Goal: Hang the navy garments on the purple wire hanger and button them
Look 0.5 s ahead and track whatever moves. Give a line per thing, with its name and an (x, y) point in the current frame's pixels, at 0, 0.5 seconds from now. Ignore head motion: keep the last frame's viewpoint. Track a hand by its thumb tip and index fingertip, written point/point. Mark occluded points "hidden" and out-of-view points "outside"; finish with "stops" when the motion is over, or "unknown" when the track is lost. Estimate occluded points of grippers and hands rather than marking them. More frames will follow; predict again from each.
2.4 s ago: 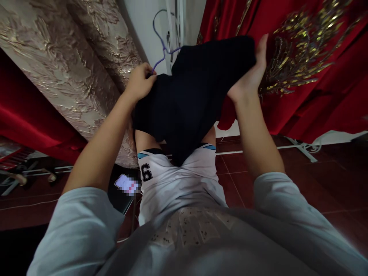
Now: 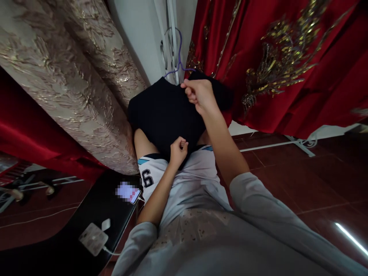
left hand: (188, 141)/(186, 143) (176, 96)/(172, 94)
right hand: (179, 81)/(182, 91) (178, 96)/(184, 105)

